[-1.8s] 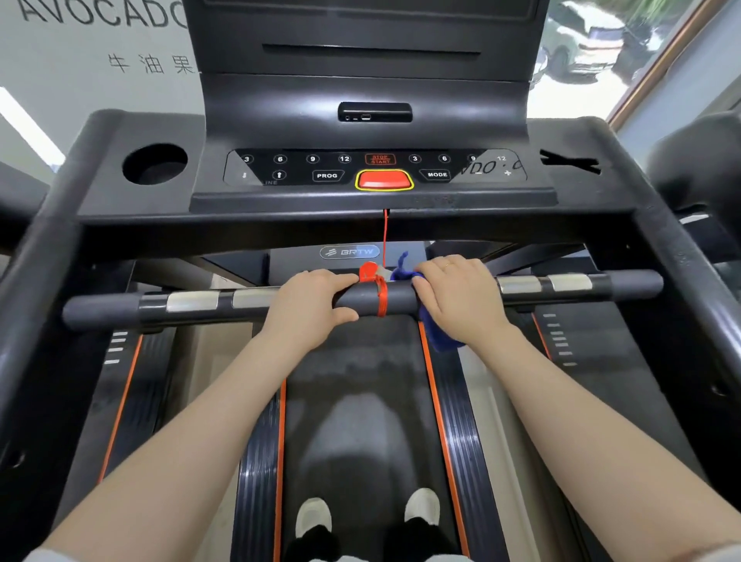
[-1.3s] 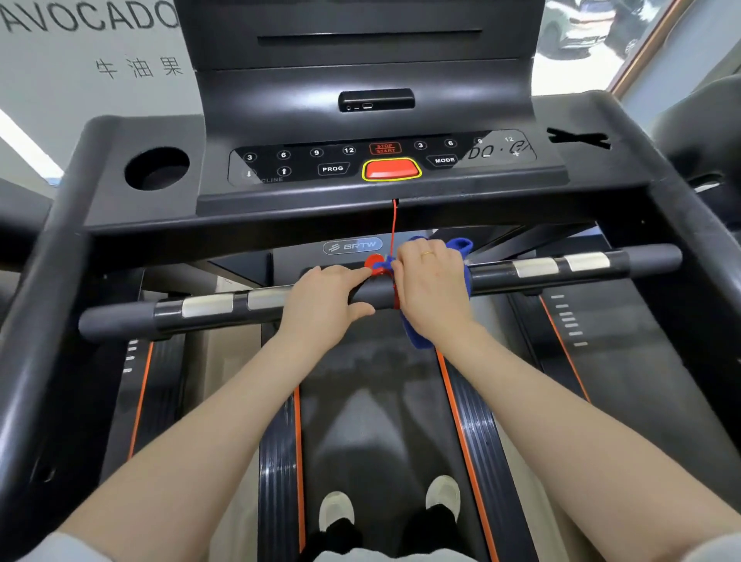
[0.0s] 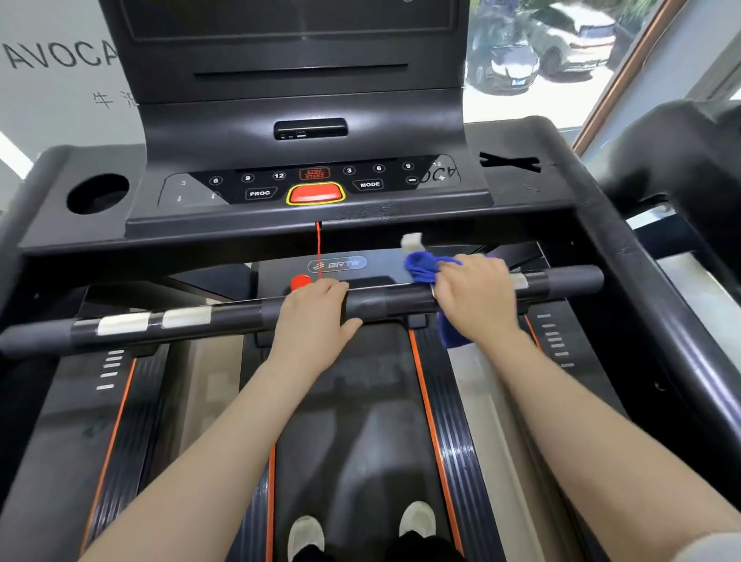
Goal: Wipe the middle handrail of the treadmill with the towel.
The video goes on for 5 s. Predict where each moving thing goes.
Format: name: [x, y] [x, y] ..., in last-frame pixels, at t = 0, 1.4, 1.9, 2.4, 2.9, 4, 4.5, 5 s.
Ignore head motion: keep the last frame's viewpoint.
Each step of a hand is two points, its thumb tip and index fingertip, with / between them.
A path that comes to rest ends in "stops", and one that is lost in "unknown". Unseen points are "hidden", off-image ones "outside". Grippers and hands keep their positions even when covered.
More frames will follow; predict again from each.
blue towel: [440, 290] [518, 265] [411, 261] [363, 221] [504, 210] [537, 185] [528, 185] [507, 152]
left hand: [360, 312]/[345, 275] [362, 301]/[346, 286] [325, 233]/[330, 253] [279, 210]/[291, 176] [326, 224]/[334, 200] [482, 219]/[454, 165] [490, 195]/[452, 172] [496, 177]/[468, 126]
right hand: [449, 278]/[453, 290] [509, 264]/[509, 283] [440, 218]/[433, 235] [295, 224]/[302, 196] [443, 193]/[456, 177] [496, 144]/[495, 138] [496, 190]/[487, 176] [471, 135]/[467, 112]

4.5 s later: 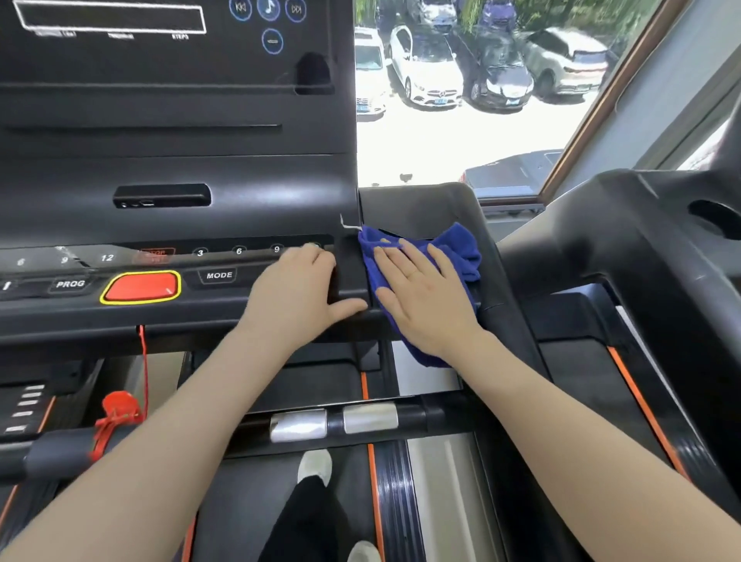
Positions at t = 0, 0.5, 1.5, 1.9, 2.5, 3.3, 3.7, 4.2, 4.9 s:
blue towel: [426, 278] [416, 226] [422, 211] [462, 230] [456, 227] [518, 302] [500, 330] [495, 314] [384, 431]
left hand: [367, 297]/[331, 260] [381, 271]/[359, 200] [377, 267]/[352, 205] [378, 267]/[352, 207] [373, 259]/[353, 208] [369, 260]/[357, 212] [378, 271]/[381, 227] [342, 382]/[342, 366] [219, 471]/[223, 408]
right hand: [381, 286]/[385, 259] [373, 206]/[374, 176] [380, 203]/[374, 182] [434, 215]/[448, 200] [438, 206]/[430, 189] [492, 247]/[480, 267] [481, 335]/[480, 289] [480, 297]/[493, 264] [316, 430]/[309, 432]

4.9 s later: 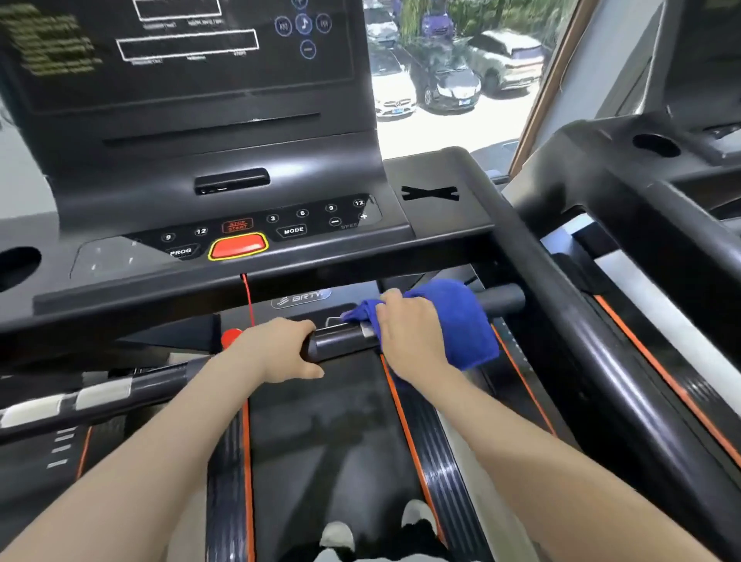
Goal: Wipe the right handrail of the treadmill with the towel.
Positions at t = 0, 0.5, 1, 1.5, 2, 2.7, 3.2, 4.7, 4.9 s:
blue towel: [446, 319] [421, 332] [469, 296] [532, 254] [499, 247] [496, 263] [544, 326] [643, 442] [664, 482]
left hand: [327, 370]/[313, 334] [323, 366]/[303, 341] [347, 352]/[330, 315] [454, 242]/[464, 217] [442, 241]/[465, 207] [439, 241]/[460, 208] [446, 239]/[464, 211] [549, 356]/[582, 296] [582, 385]/[609, 328]
right hand: [391, 334]/[390, 329] [379, 331]/[381, 336] [532, 274]/[521, 269] [567, 198]/[560, 185] [506, 187]/[502, 190] [493, 213]/[501, 190] [555, 286]/[578, 288] [655, 376]/[658, 393] [671, 411]/[689, 431]

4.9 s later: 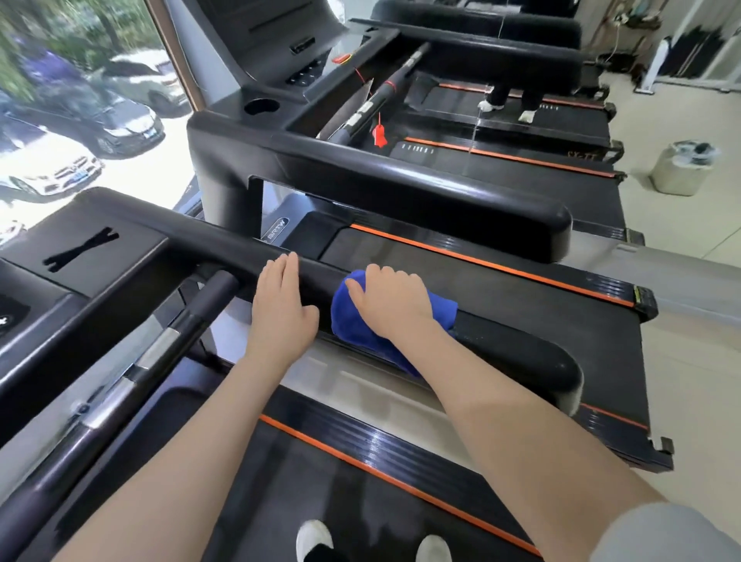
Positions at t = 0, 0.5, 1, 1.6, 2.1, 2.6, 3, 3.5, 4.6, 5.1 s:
blue towel: [382, 319] [493, 361] [508, 370] [539, 377] [552, 393] [526, 362] [387, 308] [275, 269] [339, 294] [343, 303]
left hand: [300, 305]/[286, 255] [392, 334]/[392, 306] [402, 352]/[395, 315] [491, 354]/[400, 304] [494, 355]/[399, 305] [413, 335]/[390, 312] [264, 349]/[259, 314] [191, 312]/[192, 289] [207, 313]/[216, 273] [274, 319]/[287, 267]
right hand: [351, 277]/[374, 279] [477, 309]/[480, 316] [483, 317]/[500, 341] [522, 321]/[495, 322] [561, 344]/[559, 360] [462, 362]/[452, 332] [335, 339]/[332, 324] [258, 314]/[256, 317] [343, 321]/[315, 286] [315, 305]/[321, 267]

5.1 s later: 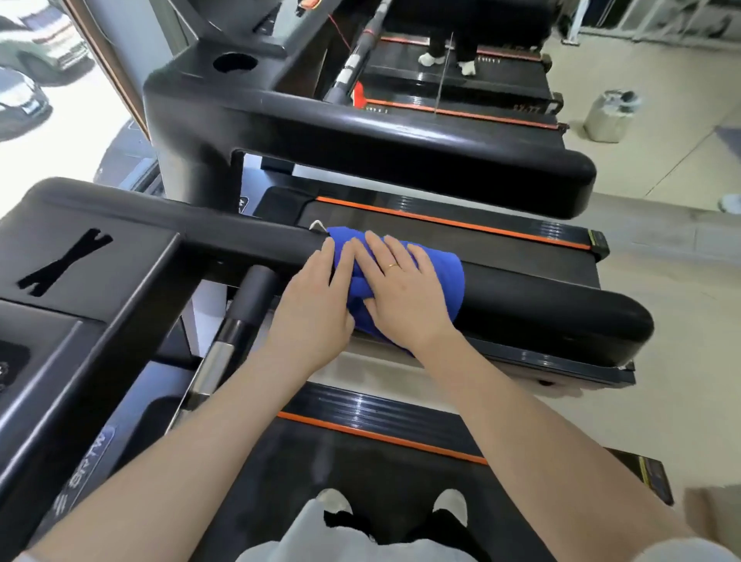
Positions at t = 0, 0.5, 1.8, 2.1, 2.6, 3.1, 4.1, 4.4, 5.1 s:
blue towel: [399, 284] [585, 333] [609, 326] [600, 330] [519, 302] [396, 281] [257, 240] [246, 246] [361, 260]
left hand: [334, 313]/[337, 253] [461, 328]/[478, 272] [520, 334]/[524, 284] [527, 336]/[528, 285] [500, 287]/[496, 270] [285, 283]/[299, 263] [148, 292]/[154, 248] [152, 305]/[153, 255] [285, 277]/[263, 221]
right hand: [369, 291]/[368, 248] [611, 299]/[600, 302] [637, 310]/[624, 301] [621, 336]/[611, 321] [524, 293]/[501, 295] [404, 264]/[379, 276] [251, 285]/[253, 290] [226, 277]/[234, 282] [370, 241]/[377, 236]

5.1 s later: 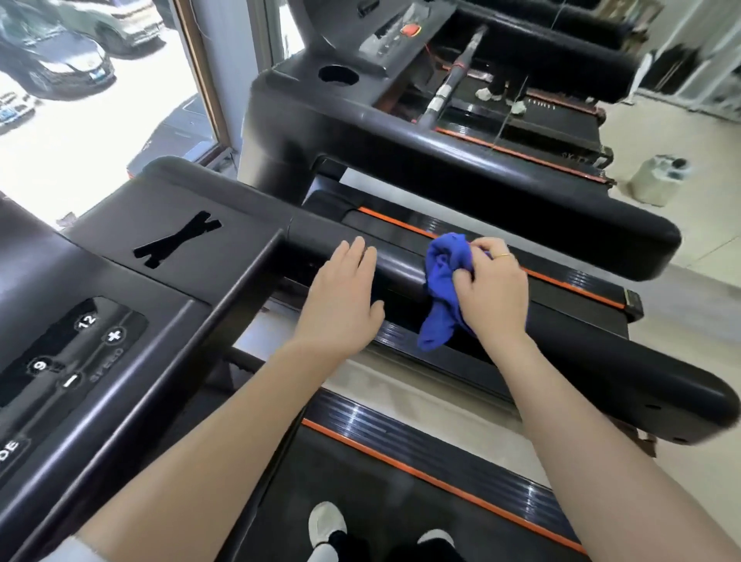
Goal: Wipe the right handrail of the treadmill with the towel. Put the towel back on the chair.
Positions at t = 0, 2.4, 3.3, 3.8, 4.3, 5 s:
blue towel: [447, 287] [697, 469] outside outside outside hidden
left hand: [380, 292]/[369, 234] [619, 393]/[610, 333] outside outside outside unknown
right hand: [464, 271]/[466, 267] [684, 454]/[722, 457] outside outside outside unknown

